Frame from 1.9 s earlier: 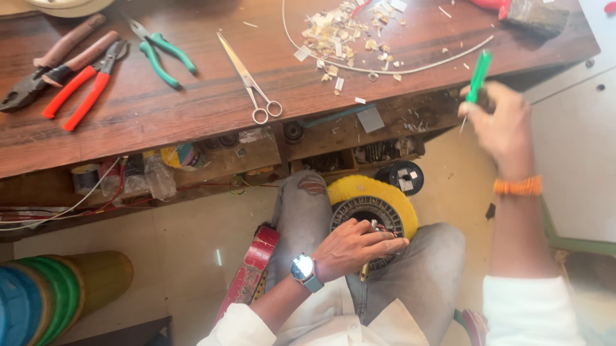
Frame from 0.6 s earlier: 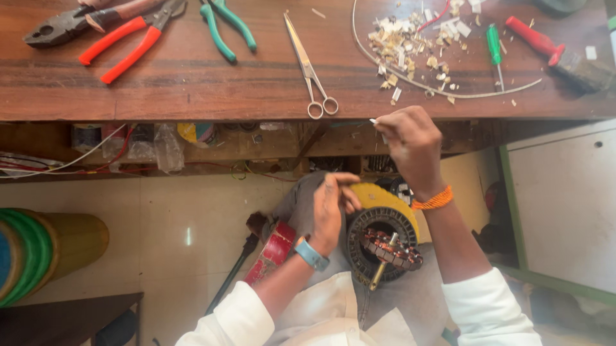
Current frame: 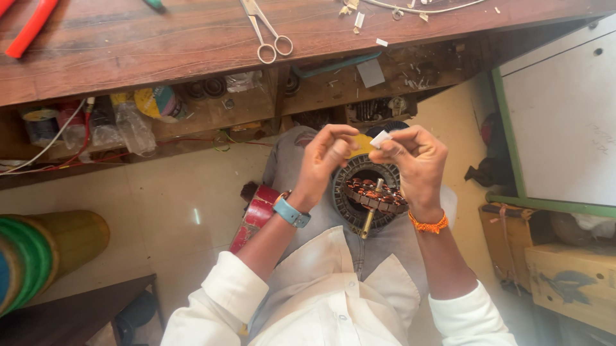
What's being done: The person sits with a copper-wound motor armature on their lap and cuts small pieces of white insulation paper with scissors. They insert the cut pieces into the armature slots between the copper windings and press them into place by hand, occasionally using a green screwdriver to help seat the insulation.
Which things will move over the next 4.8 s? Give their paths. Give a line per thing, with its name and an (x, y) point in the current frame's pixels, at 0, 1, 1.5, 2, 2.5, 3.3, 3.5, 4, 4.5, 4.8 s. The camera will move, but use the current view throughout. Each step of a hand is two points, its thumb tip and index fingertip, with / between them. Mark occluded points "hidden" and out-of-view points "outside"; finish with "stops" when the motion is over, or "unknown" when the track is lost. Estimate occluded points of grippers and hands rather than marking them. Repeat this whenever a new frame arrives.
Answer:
steel scissors: (258, 21) (261, 7) (318, 55) (369, 188) (375, 191) (418, 173) (464, 140) (414, 164) (434, 158) (401, 171)
small white insulation paper piece: (380, 139) (318, 119) (324, 120) (350, 147) (356, 156) (344, 153) (354, 160) (371, 182) (370, 170) (356, 167)
left hand: (344, 141)/(355, 130) (327, 112)/(316, 91) (323, 110)/(324, 102) (341, 141)/(345, 141) (348, 147)/(352, 149) (345, 146)/(353, 142) (356, 167)/(357, 130) (374, 185)/(372, 180) (371, 183)/(378, 166) (351, 164)/(355, 159)
right hand: (385, 139)/(388, 137) (277, 37)/(279, 13) (331, 98)/(330, 50) (374, 241)/(356, 209) (373, 249)/(358, 214) (394, 220)/(386, 201) (405, 183)/(402, 159) (379, 189)/(384, 177) (380, 178)/(392, 167) (375, 215)/(368, 187)

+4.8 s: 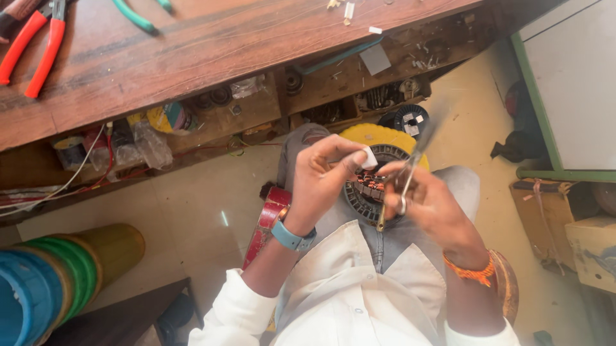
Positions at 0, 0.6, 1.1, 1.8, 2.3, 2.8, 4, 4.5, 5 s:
steel scissors: (416, 157) (384, 191) (387, 190) (386, 192) (396, 172) (452, 158) (420, 157) (376, 192) (379, 189)
small white insulation paper piece: (368, 158) (367, 163) (368, 161) (363, 162) (354, 139) hidden (372, 167) (357, 158) (359, 160)
left hand: (362, 156)/(366, 150) (362, 157)/(365, 155) (362, 155)/(364, 152) (358, 155)/(362, 154) (350, 143)/(348, 137) (358, 155)/(378, 151) (364, 167)/(370, 159) (347, 157)/(349, 150) (351, 158)/(354, 153)
right hand: (391, 204)/(382, 176) (391, 255)/(371, 217) (391, 255)/(373, 217) (395, 244)/(382, 224) (386, 231)/(375, 201) (403, 221)/(397, 177) (388, 200)/(384, 180) (386, 247)/(368, 219) (392, 247)/(372, 220)

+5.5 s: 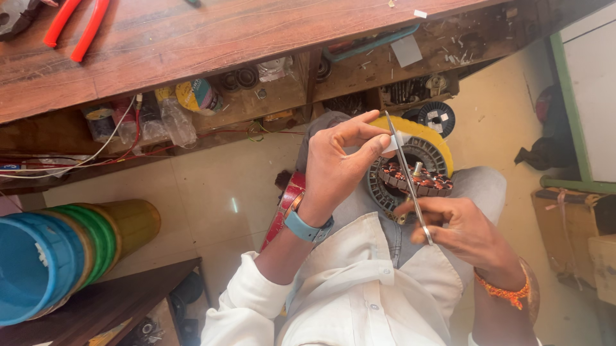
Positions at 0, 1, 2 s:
steel scissors: (408, 177) outside outside
small white insulation paper piece: (396, 141) (369, 109) (427, 145)
left hand: (381, 140)/(386, 136) (362, 107)/(364, 106) (422, 142)/(420, 142)
right hand: (420, 232)/(403, 214) (361, 16)/(357, 11) (433, 154)/(438, 141)

